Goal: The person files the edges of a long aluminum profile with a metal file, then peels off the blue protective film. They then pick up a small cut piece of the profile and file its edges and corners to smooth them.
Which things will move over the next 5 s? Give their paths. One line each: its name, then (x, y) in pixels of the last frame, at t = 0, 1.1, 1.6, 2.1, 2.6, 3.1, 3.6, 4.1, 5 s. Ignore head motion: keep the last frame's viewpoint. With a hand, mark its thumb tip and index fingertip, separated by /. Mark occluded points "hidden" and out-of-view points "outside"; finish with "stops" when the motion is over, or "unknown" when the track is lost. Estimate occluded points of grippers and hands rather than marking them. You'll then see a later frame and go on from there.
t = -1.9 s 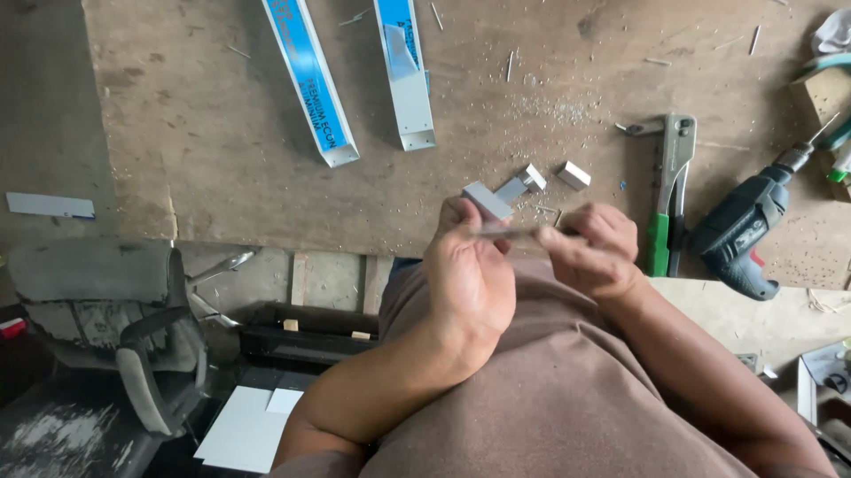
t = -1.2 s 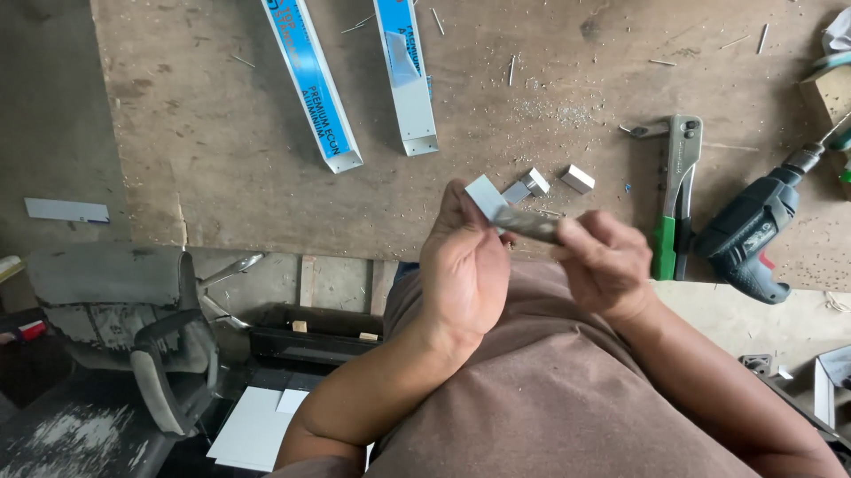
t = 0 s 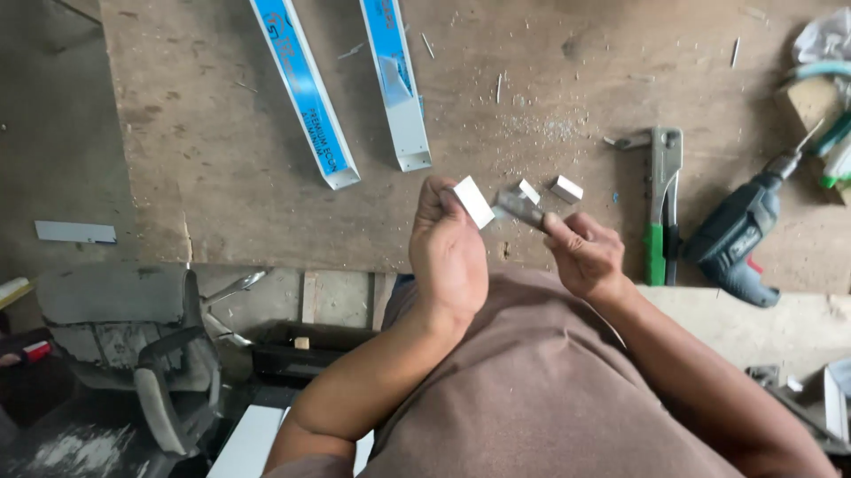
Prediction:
flat metal file: (535, 216) (600, 205) (560, 199) (492, 206) (494, 218) (595, 41) outside (548, 86) (511, 208)
small aluminum angle piece: (473, 202) (507, 242) (474, 202) (444, 189) (442, 196) (504, 199) (500, 186) stops
small aluminum angle piece: hidden hidden hidden hidden hidden hidden outside (513, 130) (449, 182)
left hand: (450, 193)/(448, 203) (471, 225)/(497, 224) (453, 215)/(464, 211) (433, 195)/(428, 197) (443, 202)/(428, 212) (501, 195)/(498, 193) (492, 204)/(490, 204) (486, 150)/(493, 117) (431, 177)/(430, 179)
right hand: (551, 236)/(543, 226) (520, 251)/(540, 241) (509, 225)/(511, 208) (531, 214)/(516, 212) (525, 224)/(505, 222) (577, 86)/(580, 78) outside (532, 142)/(546, 153) (533, 218)/(517, 209)

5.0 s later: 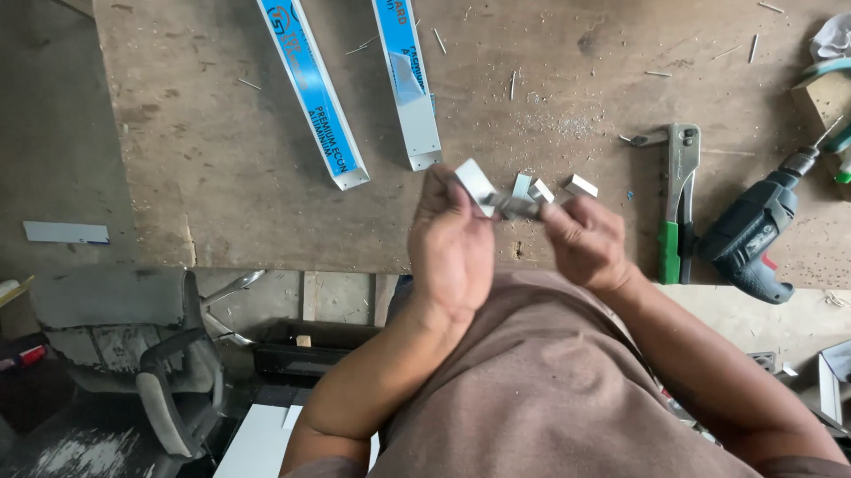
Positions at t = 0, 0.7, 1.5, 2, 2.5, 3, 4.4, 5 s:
flat metal file: (532, 210) (571, 192) (549, 212) (567, 243) (569, 215) (569, 229) (551, 202) (547, 213)
small aluminum angle piece: (476, 186) (455, 195) (511, 243) (509, 242) (515, 246) (526, 247) (495, 207) (481, 204)
left hand: (458, 181)/(457, 182) (432, 195)/(431, 201) (516, 243)/(514, 256) (507, 236)/(508, 254) (510, 235)/(515, 238) (523, 245)/(525, 249) (473, 206)/(479, 201) (464, 204)/(463, 206)
right hand: (553, 220)/(538, 212) (591, 223)/(580, 198) (522, 255)/(544, 247) (593, 252)/(575, 239) (612, 227)/(591, 212) (598, 240)/(580, 222) (575, 226)/(561, 211) (570, 227)/(555, 226)

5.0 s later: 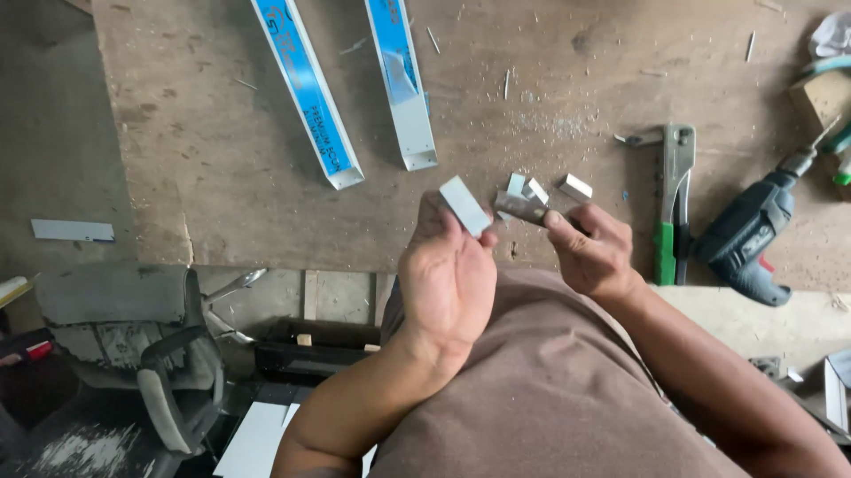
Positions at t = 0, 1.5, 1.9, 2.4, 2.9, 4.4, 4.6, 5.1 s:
flat metal file: (536, 214) (511, 158) (535, 216) (550, 264) (558, 220) (506, 238) (585, 92) outside
small aluminum angle piece: (464, 206) (505, 245) (506, 255) (494, 253) (491, 260) (469, 215) (454, 195) (514, 185)
left hand: (447, 206)/(446, 208) (493, 236)/(494, 247) (504, 254)/(508, 265) (500, 254)/(489, 277) (482, 260)/(483, 271) (440, 217)/(450, 223) (437, 187)/(448, 194) (502, 193)/(491, 177)
right hand: (559, 228)/(544, 227) (530, 197)/(518, 158) (515, 268)/(527, 253) (584, 266)/(567, 262) (599, 241)/(576, 217) (534, 243)/(515, 233) (574, 144)/(597, 92) outside

